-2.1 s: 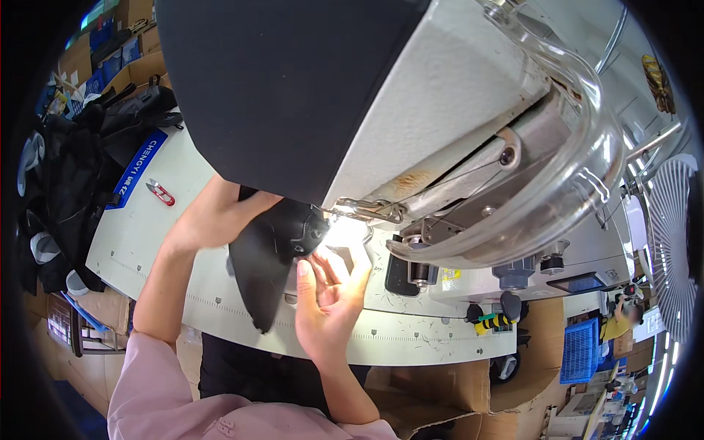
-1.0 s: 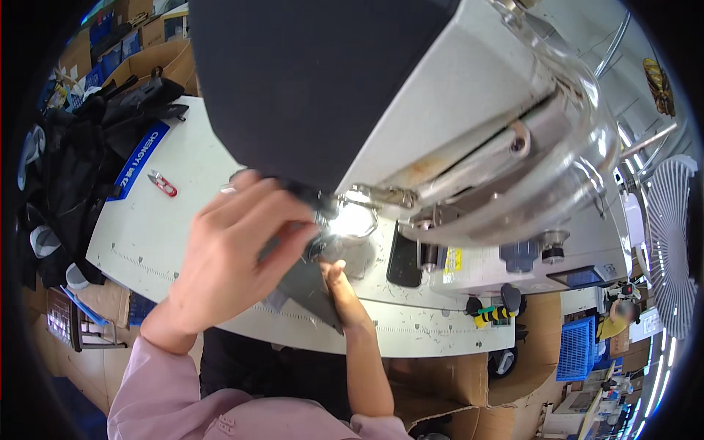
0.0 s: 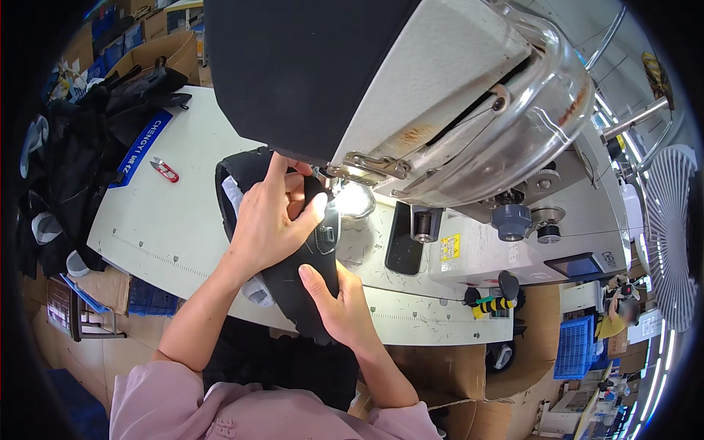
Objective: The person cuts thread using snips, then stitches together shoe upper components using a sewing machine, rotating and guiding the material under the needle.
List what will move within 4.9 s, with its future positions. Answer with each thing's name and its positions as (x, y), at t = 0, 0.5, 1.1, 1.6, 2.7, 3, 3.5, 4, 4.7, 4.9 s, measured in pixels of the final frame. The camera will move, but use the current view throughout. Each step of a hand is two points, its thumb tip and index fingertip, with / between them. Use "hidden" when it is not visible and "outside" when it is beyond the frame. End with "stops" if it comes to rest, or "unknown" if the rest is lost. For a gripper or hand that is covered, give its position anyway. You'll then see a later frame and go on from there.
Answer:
black shoe upper: (293, 264) (292, 260) (286, 242) (294, 229) (295, 259) (293, 251) (297, 236) (296, 229) (309, 239) (271, 211)
left hand: (317, 203)/(301, 168) (313, 195)/(303, 162) (307, 185)/(308, 179) (309, 152)/(300, 168) (311, 209)/(291, 216) (312, 196)/(293, 201) (313, 182)/(314, 182) (307, 163)/(313, 162) (308, 223)/(312, 212) (260, 222)/(256, 196)
right hand: (305, 269)/(305, 271) (312, 266)/(304, 270) (299, 252)/(293, 258) (325, 241)/(287, 242) (322, 244)/(298, 264) (323, 239)/(292, 256) (325, 224)/(292, 239) (327, 222)/(289, 229) (344, 216)/(294, 223) (328, 233)/(299, 243)

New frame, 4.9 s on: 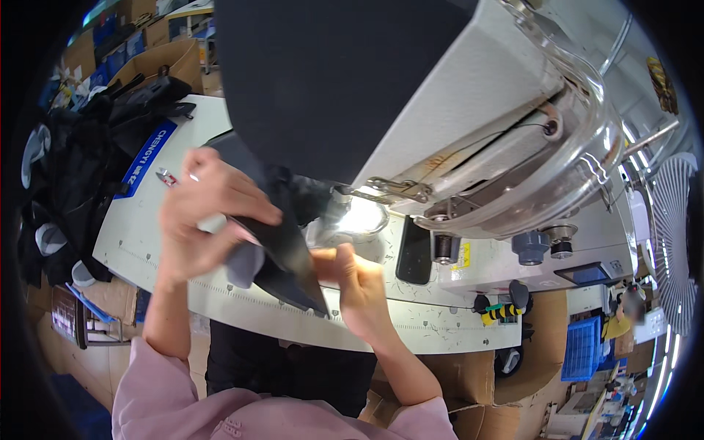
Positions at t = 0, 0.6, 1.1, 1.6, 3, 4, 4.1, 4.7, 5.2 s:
black shoe upper: (277, 229) (214, 303) (293, 266) (305, 256) (290, 261) (287, 254) (288, 253) (283, 241) (308, 257)
left hand: (267, 243)/(260, 214) (160, 223)/(179, 231) (272, 242)/(246, 259) (293, 173)/(298, 171) (330, 228)/(290, 205) (329, 223)/(299, 200) (330, 220)/(303, 196) (322, 207)/(301, 194) (295, 253)/(308, 240)
right hand: (336, 248)/(306, 258) (239, 334)/(255, 315) (329, 284)/(348, 290) (333, 241)/(333, 247) (327, 248)/(320, 247) (325, 243)/(318, 248) (326, 241)/(319, 247) (319, 250)/(328, 248) (312, 281)/(337, 270)

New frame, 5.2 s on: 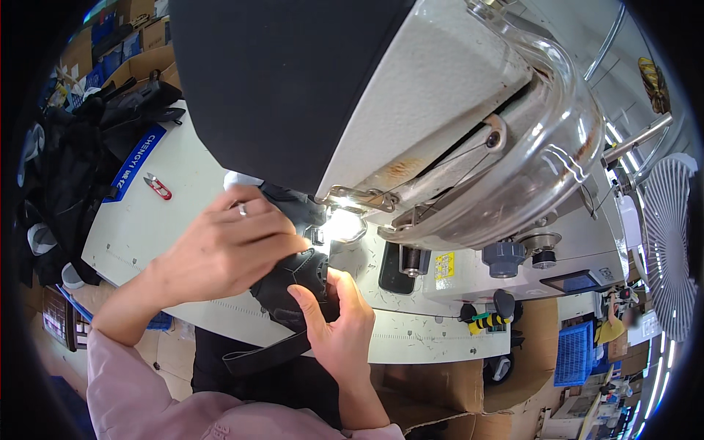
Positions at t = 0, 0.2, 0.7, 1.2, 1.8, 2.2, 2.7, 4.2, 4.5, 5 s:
black shoe upper: (290, 264) (294, 272) (296, 268) (290, 267) (282, 260) (277, 254) (274, 253) (304, 268) (294, 260) (285, 227)
left hand: (278, 259)/(290, 248) (294, 263)/(296, 252) (296, 256)/(297, 243) (292, 238)/(290, 231) (291, 210)/(304, 210) (295, 200)/(302, 196) (296, 198)/(305, 197) (293, 242)/(290, 221) (283, 234)/(287, 211) (307, 332)/(319, 267)
right hand: (294, 287)/(320, 278) (299, 291)/(327, 278) (300, 290)/(325, 279) (304, 279)/(329, 267) (303, 266)/(329, 260) (307, 256)/(329, 258) (308, 247)/(329, 259) (344, 252)/(357, 241) (334, 248)/(352, 248) (345, 247)/(349, 234)

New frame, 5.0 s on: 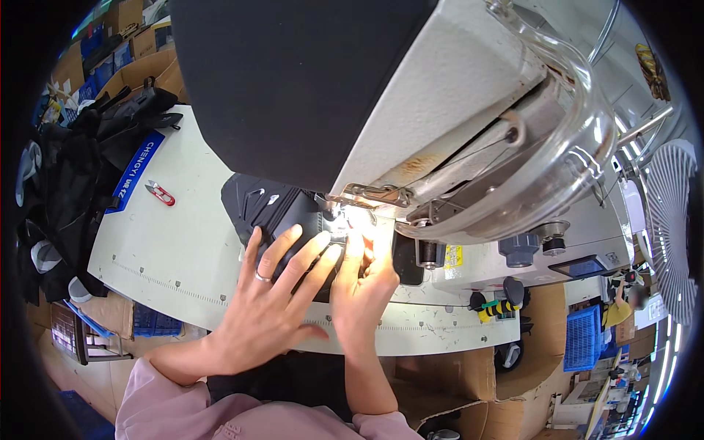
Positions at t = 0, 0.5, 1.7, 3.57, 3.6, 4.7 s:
black shoe upper: (292, 225) (297, 232) (302, 245) (296, 231) stops
left hand: (320, 329)/(329, 263) (299, 282)/(323, 255) (283, 258)/(311, 227) (271, 234)/(313, 213) (270, 235)/(313, 213) (277, 230)/(303, 199)
right hand: (353, 242)/(357, 229) (350, 215)/(344, 213) (363, 212)/(367, 197) (347, 225)/(351, 216) (348, 225)/(352, 217) (351, 221)/(356, 207)

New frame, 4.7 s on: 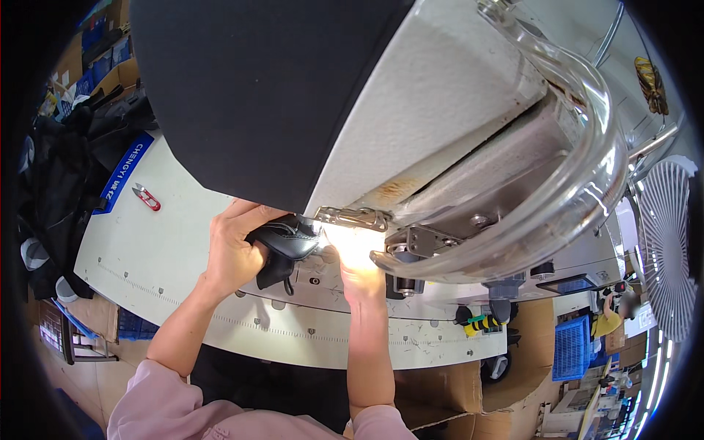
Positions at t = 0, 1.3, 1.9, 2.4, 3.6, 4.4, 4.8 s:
black shoe upper: (284, 244) (286, 258) (283, 251) (282, 251) (286, 241) (180, 292) (272, 318)
left hand: (261, 242)/(288, 211) (262, 273)/(294, 248) (271, 250)/(292, 230) (269, 250)/(293, 229) (262, 240)/(287, 205) (91, 230)/(157, 176) (282, 225)/(280, 237)
right hand: (337, 235)/(342, 221) (339, 248)/(338, 233) (314, 267)/(315, 236) (302, 266)/(311, 228) (319, 247)/(326, 229) (199, 335)/(204, 314) (298, 300)/(310, 298)

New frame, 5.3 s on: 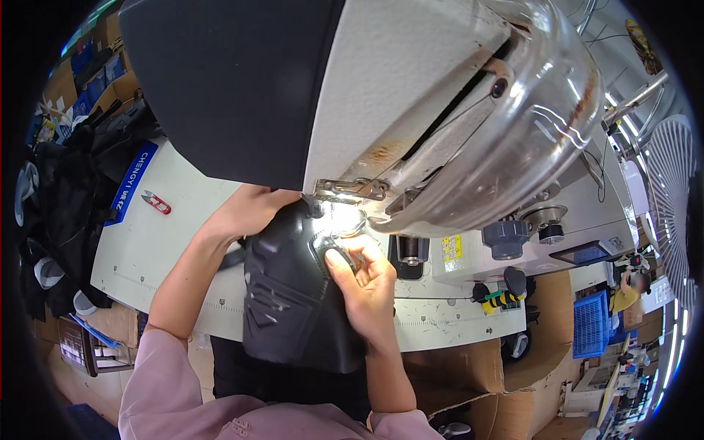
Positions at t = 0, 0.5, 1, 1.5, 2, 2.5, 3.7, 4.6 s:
black shoe upper: (295, 284) (291, 284) (283, 284) (292, 280) (289, 278) (296, 277) (315, 337) (365, 321)
red thread snips: (156, 202) (156, 202) (156, 202) (156, 202) (156, 202) (156, 202) (211, 274) (243, 326)
left hand: (302, 190)/(308, 186) (294, 198)/(301, 188) (294, 202)/(301, 187) (300, 189)/(305, 177) (292, 179)/(298, 171) (293, 180)/(303, 167) (231, 270)/(233, 243) (245, 323)/(257, 300)
right hand: (328, 260)/(332, 248) (320, 265)/(324, 256) (310, 270)/(322, 261) (328, 257)/(331, 252) (329, 252)/(330, 246) (334, 248)/(331, 239) (318, 325)/(339, 317) (327, 359)/(335, 352)

